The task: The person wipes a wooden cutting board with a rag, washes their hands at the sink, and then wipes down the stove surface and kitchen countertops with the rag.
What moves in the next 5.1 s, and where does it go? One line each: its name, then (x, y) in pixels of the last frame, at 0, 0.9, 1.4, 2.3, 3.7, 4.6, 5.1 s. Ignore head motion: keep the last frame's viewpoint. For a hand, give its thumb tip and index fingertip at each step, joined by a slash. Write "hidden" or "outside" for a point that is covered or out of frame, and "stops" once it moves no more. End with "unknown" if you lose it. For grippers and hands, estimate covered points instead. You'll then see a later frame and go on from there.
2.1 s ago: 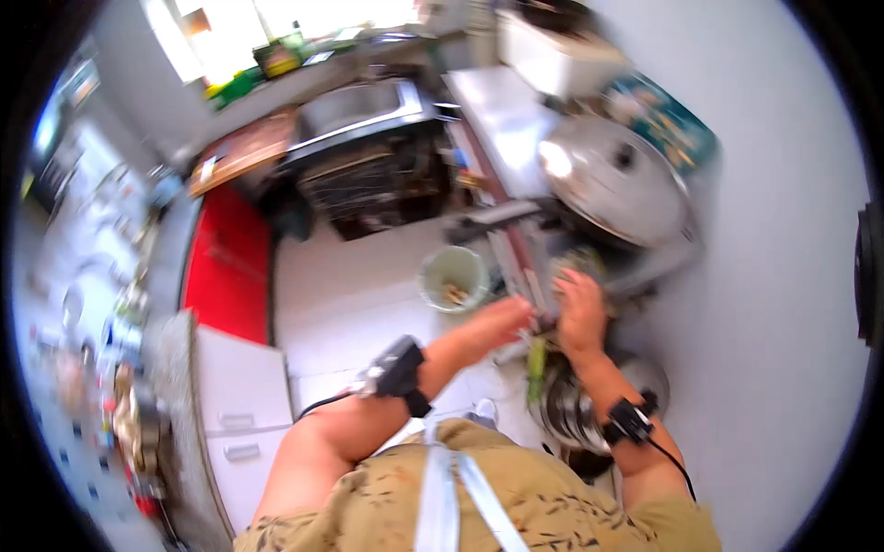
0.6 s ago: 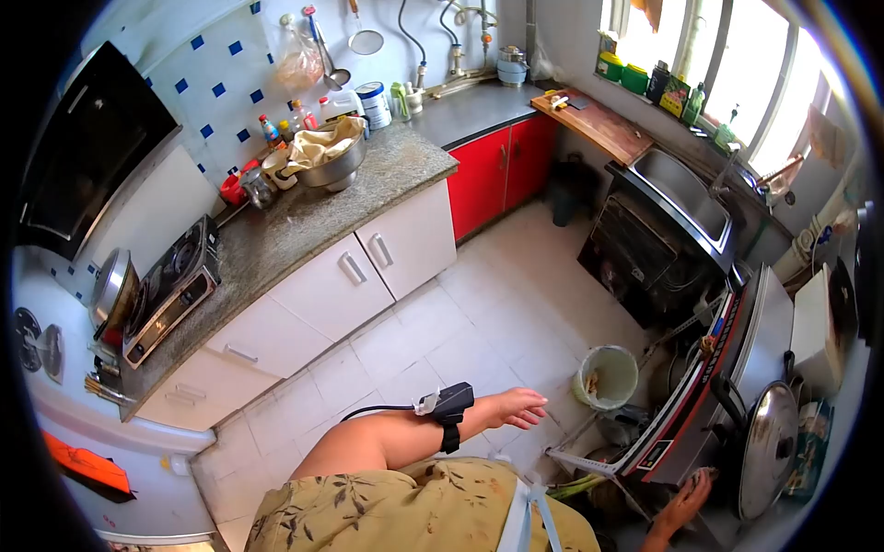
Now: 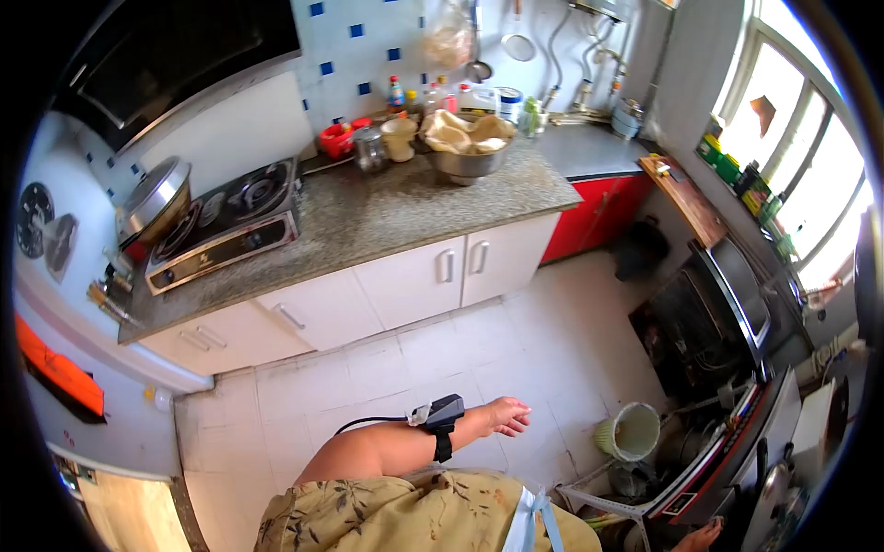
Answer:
grey-green rag: (644, 502) (426, 386) (326, 392) (400, 206) (383, 224) (338, 199) (387, 215)
left hand: (530, 409)/(528, 412) (408, 377)/(434, 375) (328, 394)/(328, 387) (257, 314)/(267, 316) (281, 279)/(289, 283) (277, 288)/(286, 292) (270, 288)/(279, 291)
right hand: (717, 519)/(720, 516) (440, 367)/(418, 365) (329, 414)/(317, 380) (397, 204)/(402, 198) (385, 224)/(383, 221) (337, 209)/(338, 197) (388, 226)/(385, 214)

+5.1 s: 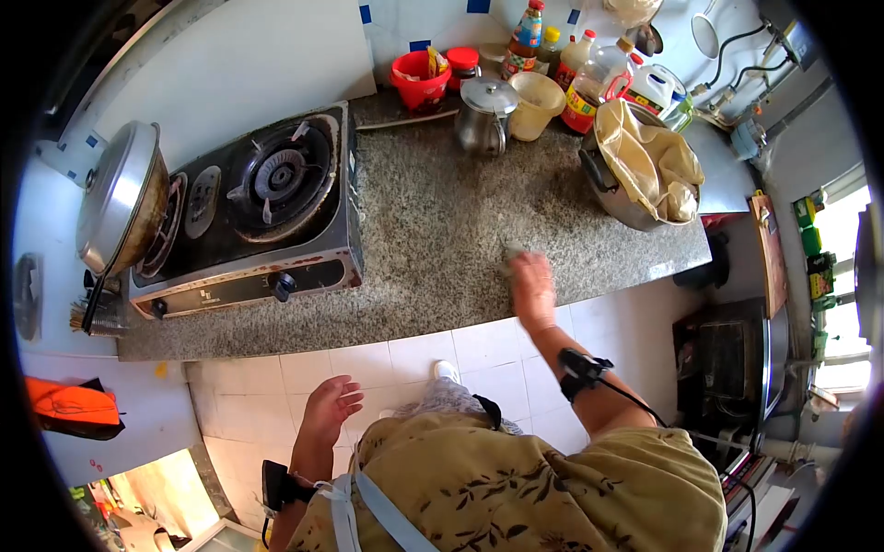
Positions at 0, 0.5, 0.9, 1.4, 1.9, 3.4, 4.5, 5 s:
grey-green rag: (515, 261) (345, 350) (370, 321) (253, 347) (283, 360) (345, 337) hidden hidden
left hand: (335, 382)/(346, 377) (330, 409)/(338, 402) (301, 430)/(311, 422) (261, 464)/(270, 455) (255, 447)/(265, 441) (280, 414)/(290, 408) (212, 487)/(220, 477) unknown
right hand: (516, 279)/(513, 260) (362, 360)/(341, 350) (381, 340)/(369, 315) (264, 359)/(248, 341) (297, 374)/(280, 361) (352, 348)/(341, 334) (219, 351)/(213, 338) unknown

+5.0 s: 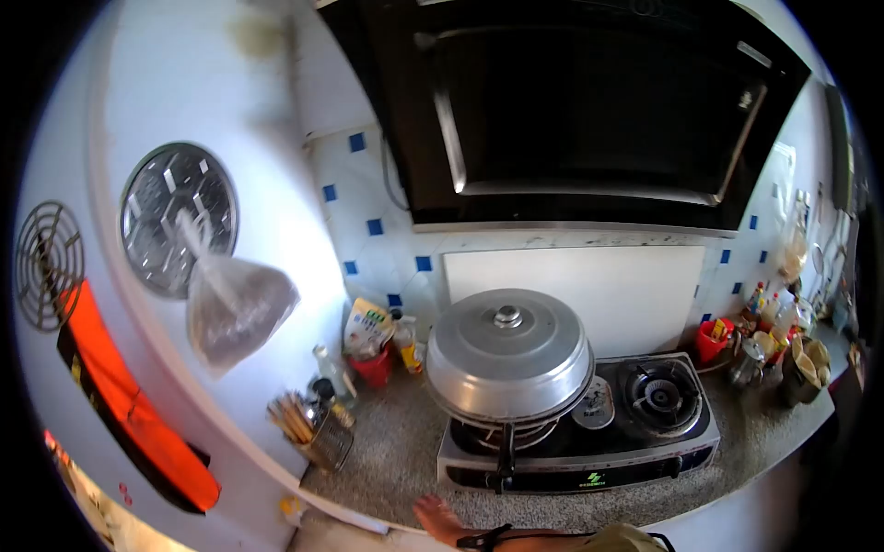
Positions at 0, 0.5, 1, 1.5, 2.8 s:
grey-green rag: hidden hidden hidden (407, 437) outside

